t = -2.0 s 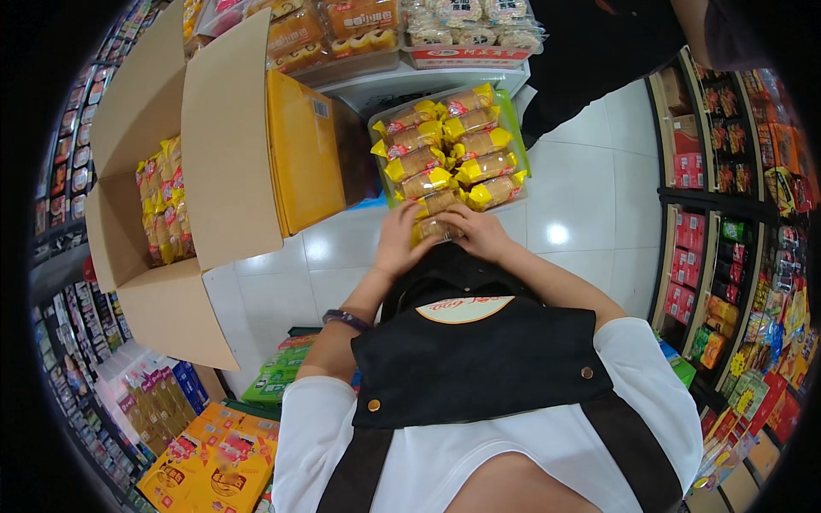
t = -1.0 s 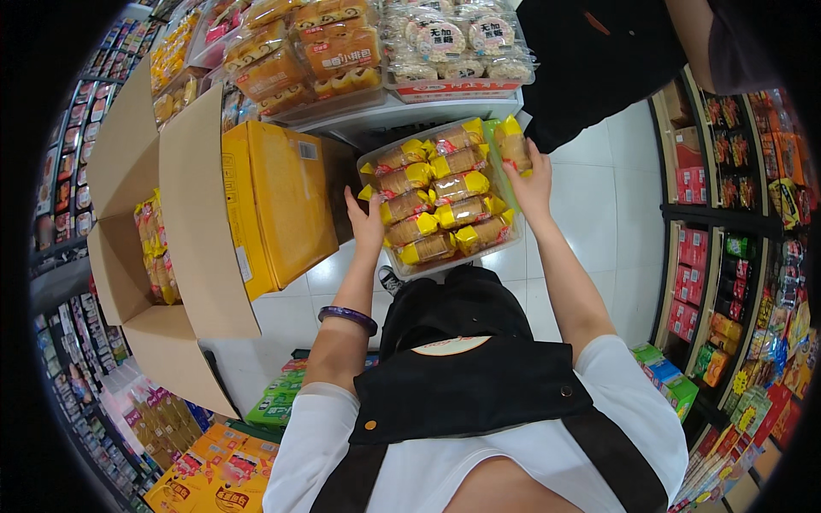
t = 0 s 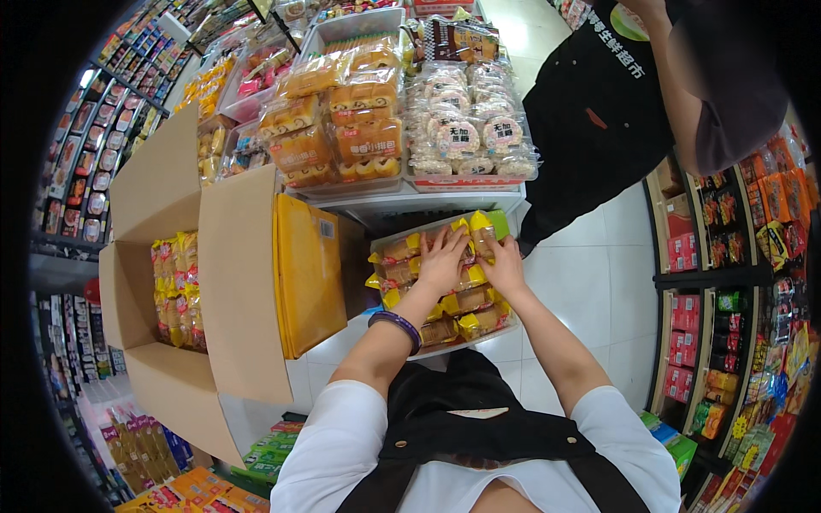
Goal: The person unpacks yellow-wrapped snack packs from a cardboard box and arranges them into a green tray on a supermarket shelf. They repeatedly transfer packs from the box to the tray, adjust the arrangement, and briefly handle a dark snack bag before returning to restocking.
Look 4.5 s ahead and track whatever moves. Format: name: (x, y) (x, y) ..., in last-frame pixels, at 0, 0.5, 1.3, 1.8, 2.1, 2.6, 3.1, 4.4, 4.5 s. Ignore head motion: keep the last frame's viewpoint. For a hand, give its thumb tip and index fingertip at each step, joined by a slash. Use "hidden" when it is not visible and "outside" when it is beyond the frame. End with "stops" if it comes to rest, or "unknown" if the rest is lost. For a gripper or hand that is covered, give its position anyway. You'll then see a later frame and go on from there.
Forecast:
yellow-wrapped biscuit pack: (189, 251) (189, 251) (189, 251) (203, 255) (184, 182) (507, 290) (511, 294) (498, 285) (503, 291)
left hand: (462, 262)/(467, 236) (445, 317)/(436, 287) (323, 397)/(321, 383) (347, 390)/(345, 373) (369, 377)/(371, 362) (478, 328)/(479, 303) (464, 333)/(466, 319) (408, 348)/(412, 331) (415, 353)/(419, 336)
right hand: (482, 258)/(486, 231) (487, 257)/(492, 232) (177, 225)/(174, 219) (217, 245)/(194, 235) (253, 242)/(216, 92) (508, 308)/(526, 275) (509, 307)/(523, 286) (477, 308)/(484, 280) (470, 314)/(475, 289)

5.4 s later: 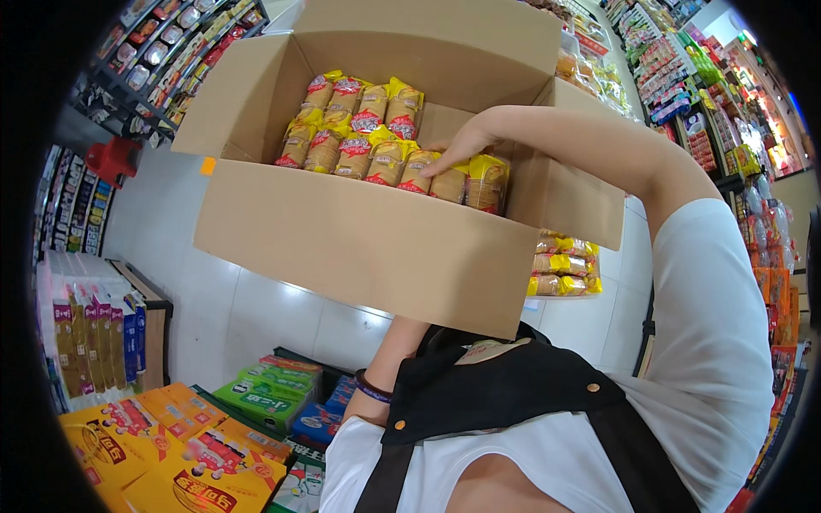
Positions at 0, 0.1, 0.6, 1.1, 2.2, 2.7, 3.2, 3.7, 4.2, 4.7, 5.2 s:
bunch of three yellow-wrapped biscuit packs: (450, 181) (453, 179) (451, 181) (491, 95) (538, 233) (538, 235) (545, 241) stops
yellow-wrapped biscuit pack: (343, 103) (343, 103) (343, 103) (343, 103) (343, 103) (343, 103) (343, 103) (343, 103) (343, 103) (348, 111) (352, 117)
right hand: (423, 178)/(430, 153) (423, 172)/(432, 153) (421, 170)/(428, 153) (502, 46)/(499, 37) (559, 237)/(562, 231) (557, 267)/(561, 251) (572, 250)/(578, 240) (389, 77)/(395, 68) (355, 100)/(363, 86) (373, 115)/(375, 98) (362, 99)/(382, 97)

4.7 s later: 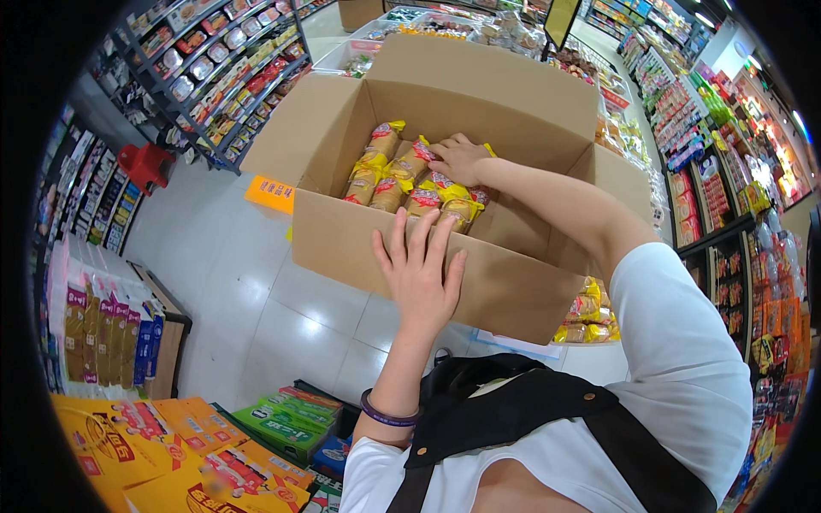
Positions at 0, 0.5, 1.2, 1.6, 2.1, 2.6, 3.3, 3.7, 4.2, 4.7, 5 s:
yellow-wrapped biscuit pack: (412, 160) (415, 167) (610, 115) (685, 274) (611, 269) stops
pair of yellow-wrapped biscuit packs: (462, 190) (462, 190) (462, 190) (466, 169) (428, 159) (725, 282) (613, 296) (606, 300) stops
yellow-wrapped biscuit pack: (458, 212) (458, 212) (458, 212) (458, 212) (458, 212) (458, 212) (458, 212) (458, 212) (458, 212) (429, 217) (444, 215)
yellow-wrapped biscuit pack: (425, 200) (425, 200) (425, 200) (425, 200) (425, 200) (425, 200) (425, 200) (425, 200) (425, 200) (400, 209) (414, 208)
left hand: (459, 253)/(449, 219) (457, 257)/(449, 222) (439, 226)/(432, 204) (484, 203)/(459, 199) (431, 156)/(415, 138) (729, 351)/(727, 270) (600, 326)/(609, 299) (653, 360)/(654, 337) (411, 188)/(369, 194) (423, 231)/(376, 207) (445, 223)/(390, 211)
right hand: (431, 166)/(431, 149) (422, 150)/(439, 150) (643, 93)/(625, 84) (704, 274)/(692, 275) (621, 272)/(619, 272) (623, 267)/(621, 264) (617, 305)/(622, 290) (599, 307)/(606, 289) (637, 303)/(647, 291) (621, 339)/(634, 326) (623, 338)/(638, 322)

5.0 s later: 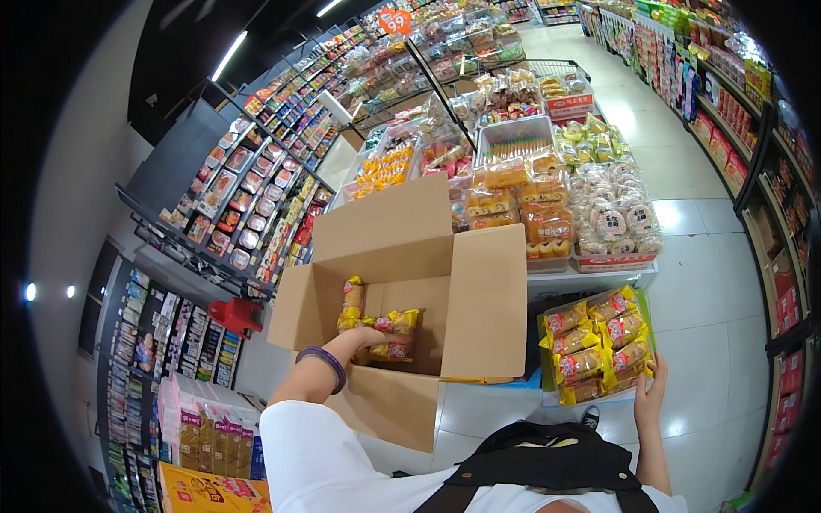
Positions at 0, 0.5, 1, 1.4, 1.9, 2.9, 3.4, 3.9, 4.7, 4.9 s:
yellow-wrapped biscuit pack: (402, 335) (409, 333) (405, 333) (403, 332) (403, 329) (405, 322) (401, 327) (402, 326) (329, 300) (481, 419)
yellow-wrapped biscuit pack: (381, 336) (387, 334) (385, 332) (381, 332) (381, 328) (385, 320) (378, 327) (381, 324) (308, 283) (429, 294)
left hand: (407, 339)/(383, 337) (426, 338)/(398, 336) (417, 336)/(397, 337) (416, 336)/(398, 334) (415, 334)/(400, 326) (409, 335)/(399, 321) (407, 333)/(391, 322) (414, 334)/(399, 320) (329, 299)/(325, 280) (457, 422)/(428, 338)
right hand: (645, 376)/(658, 352) (641, 378)/(653, 353) (640, 392)/(652, 368) (634, 391)/(644, 367) (607, 415)/(612, 395) (603, 416)/(605, 403) (600, 416)/(599, 402) (623, 293)/(635, 245) (610, 387)/(612, 359) (649, 390)/(624, 322)

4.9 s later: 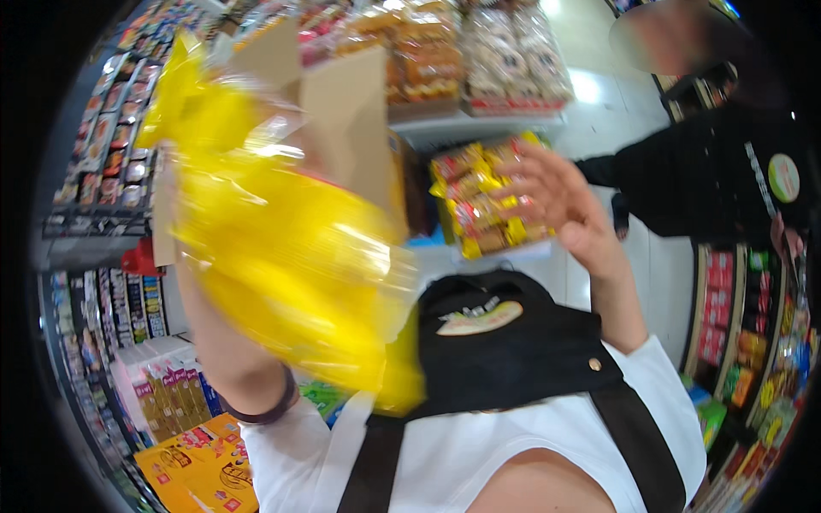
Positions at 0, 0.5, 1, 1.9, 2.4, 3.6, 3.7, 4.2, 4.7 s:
yellow-wrapped biscuit pack: (308, 282) (524, 260) (511, 274) (510, 280) (523, 276) (538, 269) (538, 268) (559, 235) (541, 223)
yellow-wrapped biscuit pack: (212, 122) (494, 244) (489, 264) (488, 270) (502, 259) (507, 248) (505, 247) (493, 240) (455, 188)
left hand: (304, 294)/(252, 191) (507, 283)/(490, 218) (500, 296)/(481, 244) (502, 277)/(487, 247) (505, 266)/(507, 240) (516, 260)/(523, 224) (514, 258)/(519, 224) (504, 251)/(502, 220) (461, 194)/(469, 162)
right hand: (566, 234)/(520, 147) (519, 270)/(529, 229) (510, 277)/(507, 253) (514, 278)/(505, 262) (531, 277)/(524, 253) (544, 268)/(537, 249) (545, 267)/(537, 249) (560, 232)/(562, 227) (549, 220)/(554, 217)

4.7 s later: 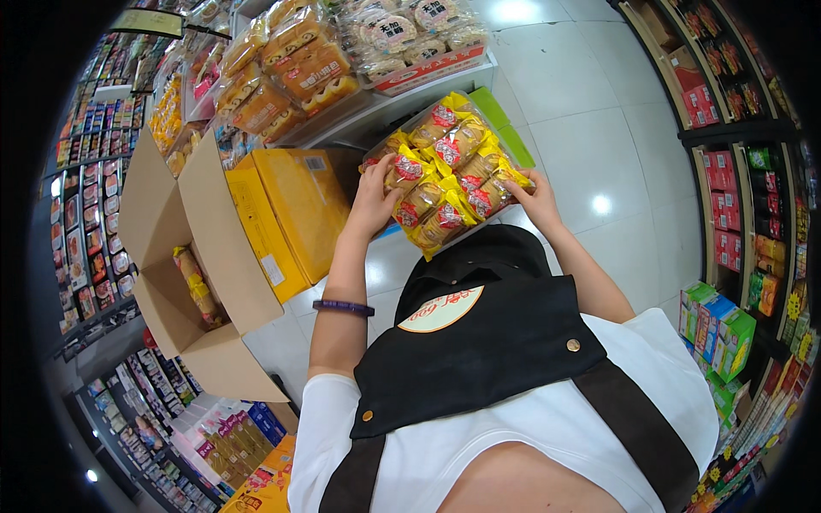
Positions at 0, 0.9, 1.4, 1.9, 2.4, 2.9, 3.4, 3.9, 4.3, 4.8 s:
yellow-wrapped biscuit pack: (186, 264) (186, 264) (186, 264) (194, 257) (178, 255) (321, 268) (481, 160) (475, 175) (477, 170) hidden
yellow-wrapped biscuit pack: (205, 304) (205, 304) (205, 304) (220, 296) (196, 295) (320, 342) (408, 205) (418, 200) (423, 206) hidden
left hand: (399, 191)/(395, 156) (420, 203)/(413, 172) (181, 298)/(180, 298) (211, 259)/(197, 262) (175, 272)/(173, 275) (264, 386)/(201, 345) (434, 209)/(416, 163) (417, 207)/(388, 182) (400, 212)/(381, 204) (385, 208)/(399, 195)
right hand: (508, 183)/(515, 175) (493, 186)/(495, 150) (489, 149)/(486, 121) (507, 229)/(516, 197) (498, 220)/(499, 188) (533, 184)/(494, 142) (493, 158)/(493, 137) (482, 162)/(487, 138) (492, 138)/(495, 124) (503, 130)/(500, 143)

